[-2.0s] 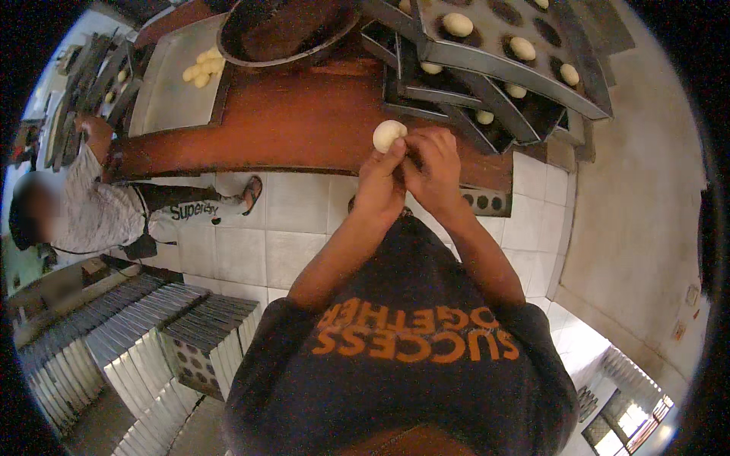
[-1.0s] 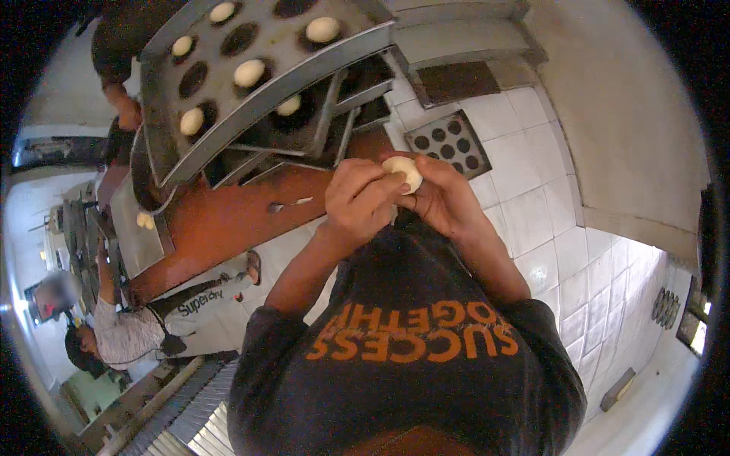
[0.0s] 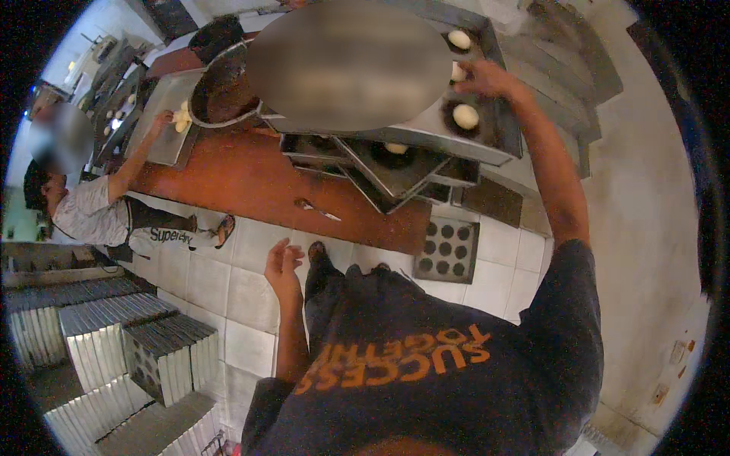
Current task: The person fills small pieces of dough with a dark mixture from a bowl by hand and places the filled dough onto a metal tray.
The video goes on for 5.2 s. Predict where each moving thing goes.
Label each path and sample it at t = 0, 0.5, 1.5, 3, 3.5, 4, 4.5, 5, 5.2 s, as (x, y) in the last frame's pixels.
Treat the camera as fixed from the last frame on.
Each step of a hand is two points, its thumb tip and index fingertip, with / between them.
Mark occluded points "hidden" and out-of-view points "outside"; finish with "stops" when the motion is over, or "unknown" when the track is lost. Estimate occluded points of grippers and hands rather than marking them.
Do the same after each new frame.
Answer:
pale dough ball: hidden hidden (175, 172) (218, 171) (222, 168) (276, 161) (288, 190) (377, 236) (395, 260)
metal spoon: (316, 210) (316, 210) (326, 212) (251, 115) (262, 118) (293, 164) (301, 182) (311, 202) (311, 202)
left hand: (287, 249)/(287, 241) (209, 184)/(210, 181) (175, 173)/(180, 170) (212, 172)/(219, 167) (218, 167)/(225, 163) (265, 155)/(276, 154) (272, 185)/(288, 183) (360, 228)/(379, 224) (396, 246)/(404, 236)
right hand: (470, 66)/(469, 52) (483, 84)/(488, 76) (325, 215)/(325, 206) (248, 114)/(250, 112) (257, 124)/(259, 120) (299, 182)/(295, 164) (305, 189)/(305, 185) (380, 240)/(382, 232) (397, 263)/(405, 254)

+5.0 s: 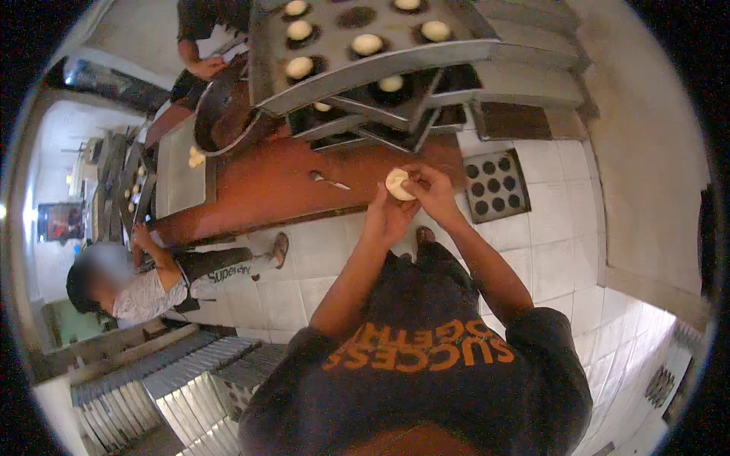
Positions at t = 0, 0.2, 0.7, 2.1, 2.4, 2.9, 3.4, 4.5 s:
pale dough ball: (400, 184) (422, 193) (413, 209) (436, 152) (438, 150) (446, 158) (463, 156) (482, 166)
left hand: (378, 183)/(398, 172) (422, 185)/(428, 172) (406, 237)/(409, 234) (483, 191)/(490, 182) (483, 191)/(491, 182) (499, 191)/(501, 181) (514, 187)/(517, 178) (521, 184)/(535, 174)
right hand: (404, 185)/(404, 178) (432, 202)/(436, 189) (410, 251)/(415, 242) (494, 209)/(499, 202) (494, 209)/(501, 196) (504, 206)/(511, 193) (526, 201)/(532, 190) (544, 154)/(521, 155)

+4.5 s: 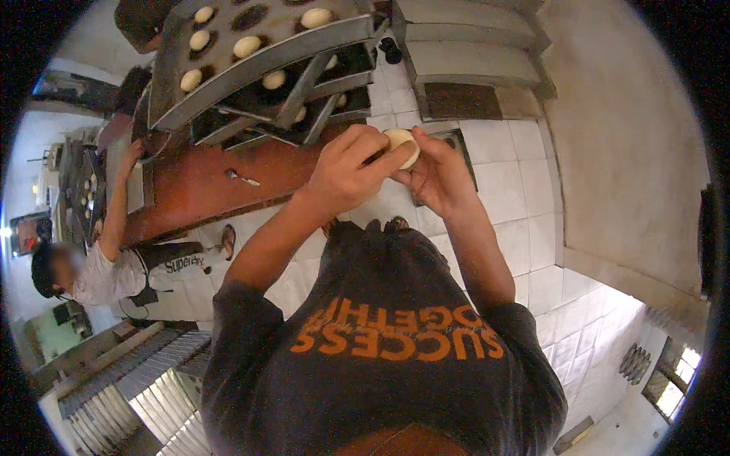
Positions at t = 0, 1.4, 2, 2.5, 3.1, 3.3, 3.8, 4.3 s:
pale dough ball: (399, 148) (319, 17) (319, 17) (319, 17) (319, 17) (319, 17) (319, 17) hidden
metal baking tray with nine dark circles: (454, 154) (454, 154) (454, 154) (425, 171) (469, 177) (492, 164) (436, 7) outside
left hand: (391, 162)/(399, 150) (263, 178)/(260, 166) (409, 164)/(406, 151) (421, 179)/(415, 167) (397, 162)/(383, 146) (387, 149)/(375, 134) (319, 201)/(311, 191) (290, 202)/(282, 195)
right hand: (422, 128)/(394, 132) outside (481, 192)/(481, 194) (433, 204)/(434, 208) (490, 210)/(490, 212) (518, 223)/(519, 220) (495, 97)/(490, 94) (378, 8)/(375, 9)

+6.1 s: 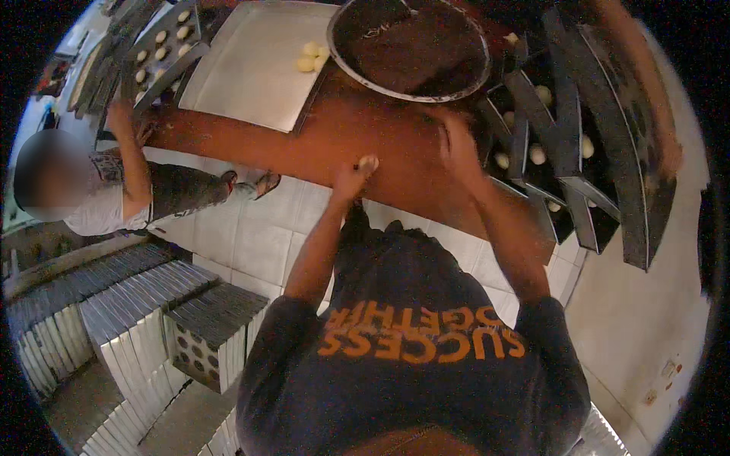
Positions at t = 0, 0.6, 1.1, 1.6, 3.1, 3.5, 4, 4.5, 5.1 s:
pale dough ball: (367, 164) (326, 194) (403, 123) (387, 118) (466, 161) (471, 165) (491, 188) (521, 214) (538, 218)
metal spoon: (439, 123) (382, 58) (431, 104) (442, 162) (435, 165) stops
left hand: (371, 170)/(367, 170) (322, 190)/(329, 186) (388, 116)/(397, 115) (370, 113)/(380, 112) (478, 158)/(479, 158) (483, 164)/(485, 165) (507, 195)/(505, 190) (529, 218)/(529, 218) (544, 227)/(544, 224)
right hand: (446, 146)/(443, 129) (393, 67)/(385, 58) (445, 116)/(441, 106) (439, 168)/(442, 158) (478, 174)/(488, 159) (478, 186)/(488, 173) (504, 206)/(514, 196) (529, 235)/(540, 229) (542, 237)/(551, 232)

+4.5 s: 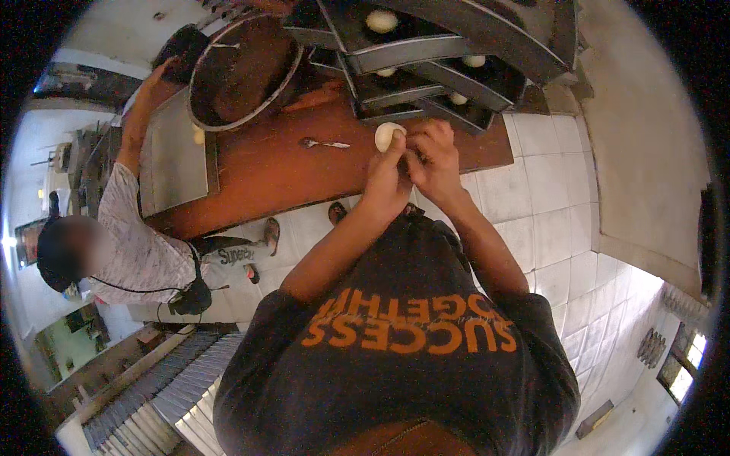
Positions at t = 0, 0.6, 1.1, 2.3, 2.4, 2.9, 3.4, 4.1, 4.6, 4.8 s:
pale dough ball: (389, 137) (403, 128) (378, 119) (513, 156) (506, 151) (566, 75) (534, 30) stops
pale dough ball: hidden hidden hidden hidden hidden hidden hidden (211, 140) (275, 203) (304, 199)
metal spoon: (324, 144) (324, 144) (324, 144) (324, 144) (324, 144) (324, 144) (324, 144) (324, 144) (351, 153) (347, 147)
left hand: (394, 136)/(407, 134) (409, 133)/(417, 129) (380, 119)/(390, 117) (509, 165)/(513, 155) (502, 155)/(506, 140) (375, 157)/(367, 146) (298, 163)/(294, 157) (217, 141)/(208, 137) (266, 210)/(260, 207) (307, 207)/(302, 201)
right hand: (406, 152)/(408, 138) (418, 144)/(420, 133) (397, 132)/(401, 123) (528, 150)/(509, 141) (518, 145)/(501, 137) (568, 83)/(551, 53) (560, 27)/(546, 10) (357, 183)/(354, 171) (360, 161)/(359, 151) (359, 152)/(358, 147)

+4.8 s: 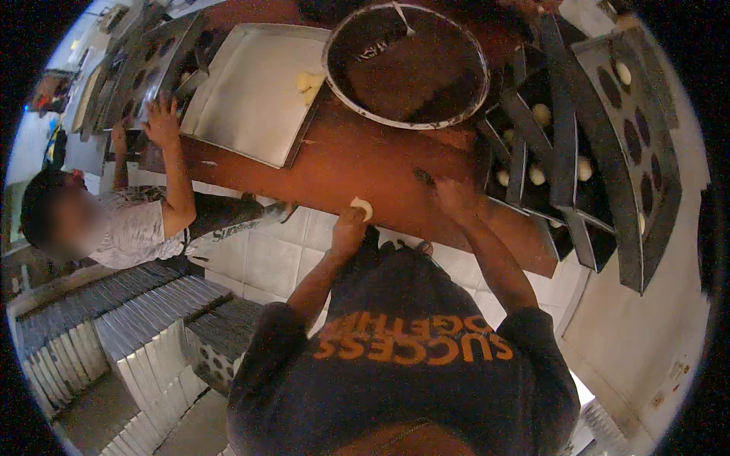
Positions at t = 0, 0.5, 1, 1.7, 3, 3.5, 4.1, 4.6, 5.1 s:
pale dough ball: (362, 209) (346, 203) (323, 202) (332, 210) (469, 214) (523, 247) (568, 275) (578, 283) (572, 289)
metal spoon: (429, 180) (392, 57) (393, 63) (412, 100) hidden (454, 197) stops
left hand: (361, 218)/(359, 209) (341, 201)/(346, 198) (316, 198)/(324, 196) (331, 211)/(335, 199) (451, 219)/(475, 209) (532, 248)/(525, 225) (578, 278)/(574, 269) (585, 285)/(585, 260) (583, 293)/(578, 275)
right hand: (438, 193)/(438, 186) (394, 66)/(392, 54) (401, 77)/(392, 62) (413, 109)/(409, 101) (475, 231)/(480, 213) (528, 264)/(536, 249) (571, 287)/(580, 281) (577, 298)/(589, 291) (569, 300)/(582, 290)

